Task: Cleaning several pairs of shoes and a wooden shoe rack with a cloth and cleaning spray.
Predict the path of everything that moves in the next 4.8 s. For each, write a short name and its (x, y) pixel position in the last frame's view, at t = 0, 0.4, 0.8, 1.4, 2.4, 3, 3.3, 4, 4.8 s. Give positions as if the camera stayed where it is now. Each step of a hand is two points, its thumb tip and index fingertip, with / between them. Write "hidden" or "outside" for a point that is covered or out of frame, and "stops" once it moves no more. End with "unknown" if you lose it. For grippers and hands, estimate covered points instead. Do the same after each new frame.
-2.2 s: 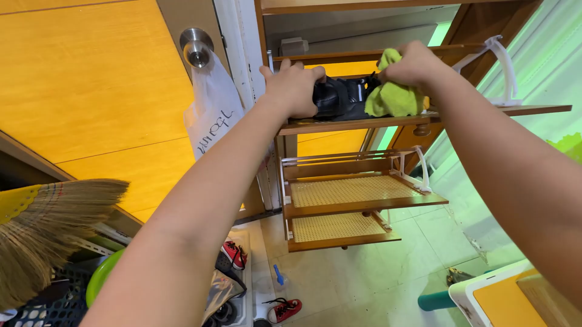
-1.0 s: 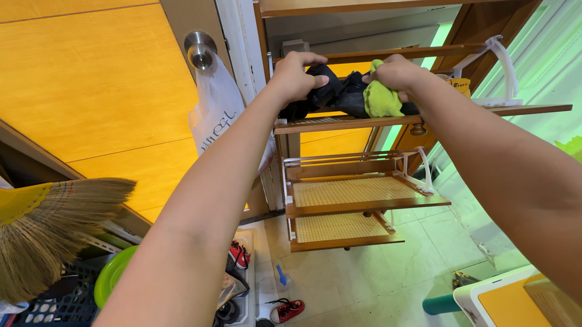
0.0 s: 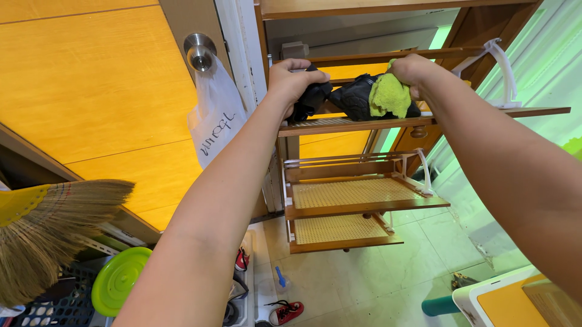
lime green cloth: (389, 94) (390, 84) (375, 97) (336, 90) (334, 100) (387, 91) (428, 113) (279, 209) (231, 306)
shiny black shoe: (306, 96) (306, 102) (309, 100) (304, 105) (297, 107) (284, 106) (284, 106) (284, 106) hidden
shiny black shoe: (319, 88) (322, 97) (329, 94) (326, 103) (319, 107) (317, 103) (317, 103) (317, 103) hidden
left hand: (326, 77)/(311, 65) (333, 85)/(304, 75) (329, 93)/(327, 76) (284, 120)/(294, 98) (288, 102)/(297, 97) (287, 86)/(294, 78) (254, 121)/(254, 131) (268, 204)/(267, 199) (248, 310)/(243, 314)
right hand: (391, 69)/(388, 77) (403, 61)/(392, 72) (374, 75)/(401, 82) (329, 114)/(325, 81) (337, 107)/(329, 94) (377, 77)/(378, 60) (436, 92)/(439, 86) (295, 194)/(300, 178) (242, 296)/(241, 294)

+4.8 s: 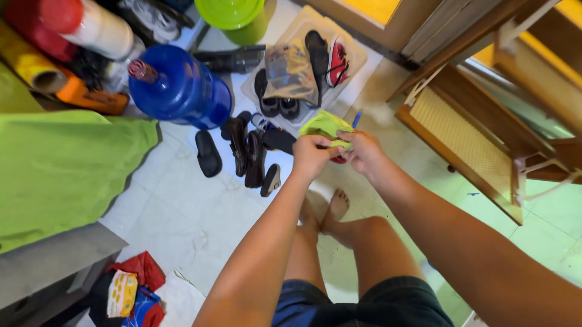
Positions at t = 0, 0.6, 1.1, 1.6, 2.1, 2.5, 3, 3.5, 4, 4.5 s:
lime green cloth: (327, 128) (327, 130) (321, 118) (311, 132) (331, 134) (329, 126) (314, 146) (305, 152) (310, 133) (342, 77)
black sneaker with white stripes: (289, 105) (289, 105) (303, 111) (302, 133) (307, 131) (300, 129) (285, 113) (287, 113) (286, 113) (310, 89)
translucent zip pouch: (290, 73) (290, 73) (300, 76) (310, 79) stops
left hand: (340, 149)/(332, 147) (307, 144)/(291, 136) (309, 141)/(303, 125) (291, 155)/(296, 145) (300, 155)/(296, 146) (295, 146)/(291, 146) (274, 136)/(288, 134) (283, 134)/(293, 136) (272, 129)/(289, 130) (294, 117)/(275, 118)
right hand: (342, 131)/(340, 128) (327, 126)/(332, 123) (322, 108)/(326, 110) (316, 137)/(310, 127) (335, 136)/(340, 126) (329, 133)/(323, 122) (322, 145)/(314, 143) (311, 150)/(303, 149) (315, 126)/(309, 117) (339, 56)/(330, 51)

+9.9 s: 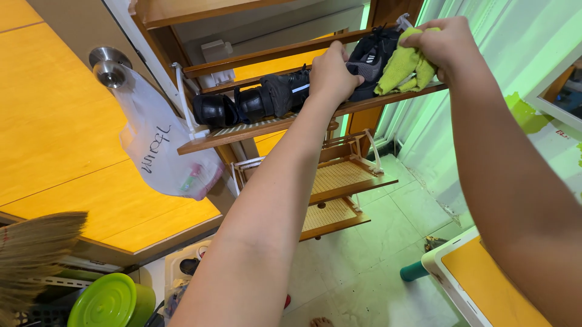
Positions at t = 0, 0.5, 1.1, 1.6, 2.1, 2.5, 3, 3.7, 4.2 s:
lime green cloth: (406, 64) (256, 186) (189, 311) (210, 311) outside (160, 172) (172, 159) (277, 133) (382, 51)
black sneaker with white stripes: (371, 60) (356, 42) (356, 42) (356, 42) (356, 42) (356, 42) (356, 42) (356, 42) (377, 7)
black sneaker with white stripes: hidden hidden outside outside outside (129, 254) (151, 216) (112, 66) (338, 4)
left hand: (362, 81)/(346, 56) (216, 179)/(210, 164) outside outside outside/(163, 326) (169, 285)/(148, 289) (180, 254)/(169, 240) (140, 116)/(110, 103) (330, 46)/(321, 20)
right hand: (402, 47)/(406, 40) (250, 159)/(254, 148) (189, 305)/(184, 305) (205, 307)/(202, 309) outside (149, 164)/(149, 162) (159, 149)/(161, 147) (243, 121)/(256, 127) (363, 34)/(377, 13)

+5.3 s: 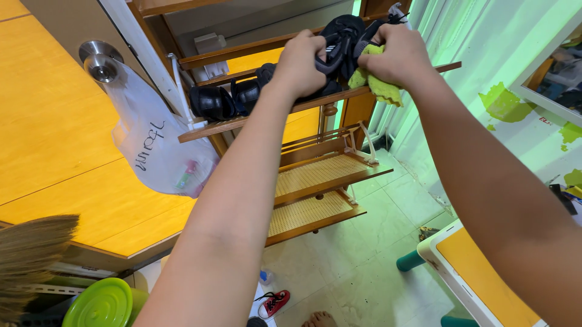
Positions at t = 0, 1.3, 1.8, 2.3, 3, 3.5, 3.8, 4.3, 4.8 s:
lime green cloth: (377, 80) (403, 96) (385, 66) (369, 61) (357, 57) (354, 49) (353, 52) (347, 61) (348, 75)
black sneaker with white stripes: (375, 38) outside outside outside outside outside outside hidden hidden
black sneaker with white stripes: (338, 45) outside outside outside outside outside outside hidden hidden
wooden rack door with cane panel: (327, 101) (327, 101) (294, 79) (277, 77) (276, 67) (273, 61) (271, 60) (267, 56) (262, 58)
left hand: (315, 71)/(316, 61) (212, 138)/(179, 124) (182, 99)/(165, 92) (167, 93)/(144, 80) (176, 95)/(145, 69) (179, 80)/(143, 61) (184, 81)/(144, 62) (206, 86)/(151, 60) (203, 95)/(144, 62)
right hand: (362, 63)/(378, 50) (419, 80)/(440, 66) (394, 48)/(425, 25) (377, 41)/(405, 14) (362, 37)/(399, 6) (355, 27)/outside (352, 30)/outside (349, 39)/outside (350, 53)/outside

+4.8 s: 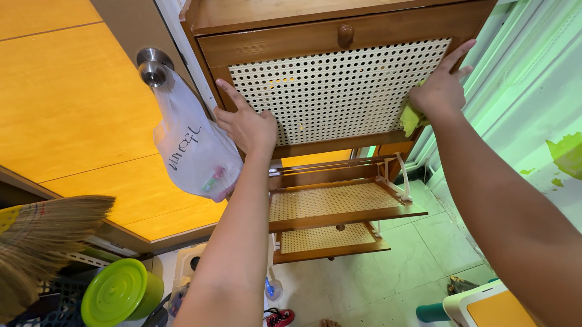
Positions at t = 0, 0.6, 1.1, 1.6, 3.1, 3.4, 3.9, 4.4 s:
lime green cloth: (411, 115) (305, 174) (261, 235) (268, 203) (259, 215) (343, 192) (271, 179) (263, 222)
wooden rack door with cane panel: (333, 94) (303, 139) stops
left hand: (260, 115)/(215, 79) (259, 181)/(259, 179) (245, 241)/(245, 226) (243, 231)/(249, 231) (252, 224)/(252, 224) (251, 227)/(252, 227) (252, 220)/(253, 216) (247, 226)/(258, 223)
right hand: (419, 93)/(479, 39) (320, 156)/(311, 158) (253, 211)/(242, 226) (264, 211)/(267, 190) (259, 221)/(262, 215) (336, 196)/(348, 196) (268, 181)/(274, 179) (264, 222)/(258, 221)

